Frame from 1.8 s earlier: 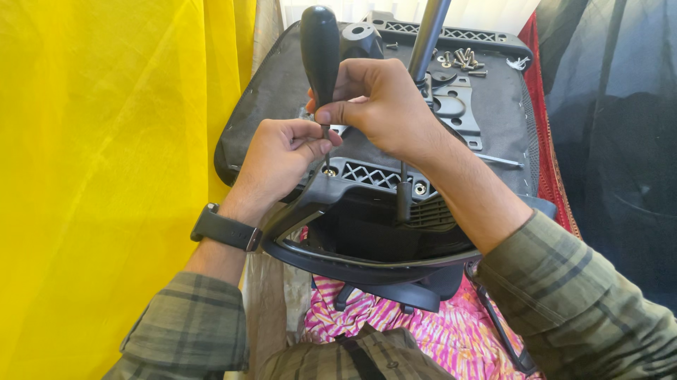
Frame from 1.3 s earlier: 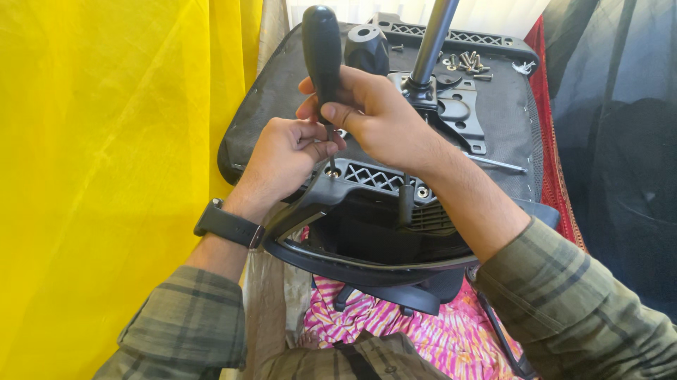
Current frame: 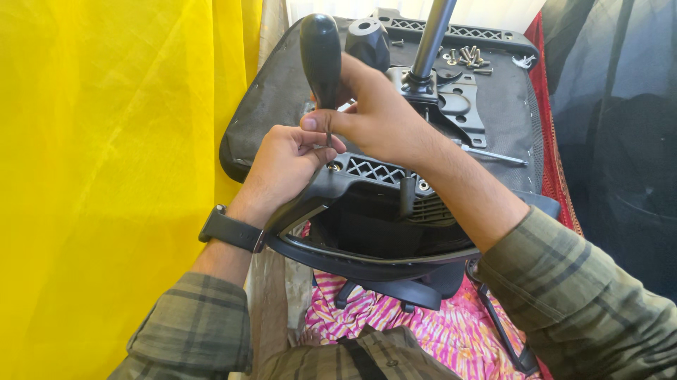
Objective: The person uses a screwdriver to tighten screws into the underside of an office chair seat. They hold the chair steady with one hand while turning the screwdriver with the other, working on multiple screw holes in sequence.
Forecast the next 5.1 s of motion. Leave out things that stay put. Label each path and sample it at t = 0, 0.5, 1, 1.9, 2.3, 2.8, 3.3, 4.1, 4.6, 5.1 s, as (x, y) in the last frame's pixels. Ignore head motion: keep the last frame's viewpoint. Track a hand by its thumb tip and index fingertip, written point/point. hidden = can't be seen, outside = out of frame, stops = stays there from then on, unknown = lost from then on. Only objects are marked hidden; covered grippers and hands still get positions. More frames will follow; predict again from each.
black-handled screwdriver: (324, 81) (322, 74) (340, 71) (339, 70) (339, 76) (338, 71) (325, 71) stops
left hand: (334, 151)/(339, 151) (331, 150)/(336, 148) (335, 152)/(337, 149) (326, 165)/(326, 153) (332, 165)/(332, 159) (338, 164)/(334, 162) (338, 164)/(329, 159) stops
right hand: (307, 123)/(315, 92) (313, 129)/(329, 107) (314, 100)/(322, 92) (317, 107)/(323, 102) (318, 113)/(323, 105) (320, 112)/(320, 82) (316, 113)/(315, 95) (319, 106)/(319, 100) (320, 107)/(317, 108) (319, 106)/(318, 101)

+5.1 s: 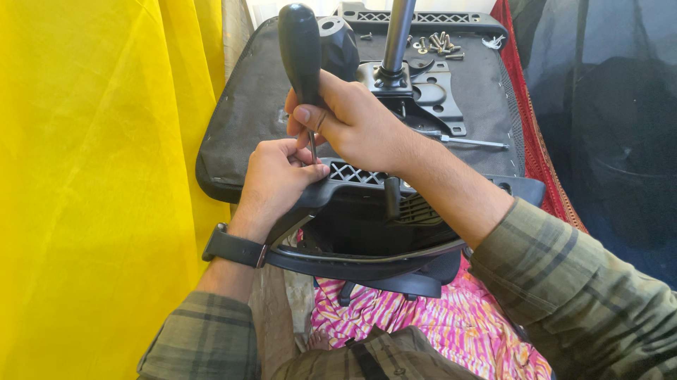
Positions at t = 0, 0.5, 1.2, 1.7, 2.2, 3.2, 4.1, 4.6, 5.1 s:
black-handled screwdriver: (304, 75) (305, 74) (324, 63) (315, 71) (317, 74) (304, 78) (312, 65) (307, 73) (301, 81)
left hand: (327, 169)/(314, 166) (324, 168)/(315, 165) (304, 173)/(307, 158) (307, 173)/(310, 160) (320, 170)/(316, 165) (325, 174)/(315, 172) (307, 166)/(314, 158) (303, 169)/(311, 162) (315, 175)/(319, 168)
right hand: (297, 113)/(295, 108) (297, 111)/(298, 109) (309, 88)/(305, 86) (299, 106)/(303, 93) (294, 115)/(306, 83) (296, 124)/(299, 97) (299, 107)/(301, 92) (300, 115)/(298, 94) (295, 133)/(298, 97)

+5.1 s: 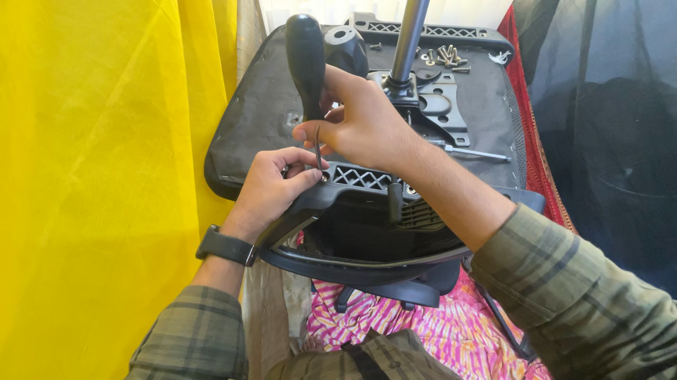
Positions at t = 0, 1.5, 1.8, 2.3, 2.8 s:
black-handled screwdriver: (309, 82) (298, 81) (297, 87) (292, 86) (308, 87)
right hand: (301, 132)/(306, 97) (293, 133)/(297, 107) (289, 145)/(318, 116) (293, 129)/(290, 121) (293, 140)/(316, 120)

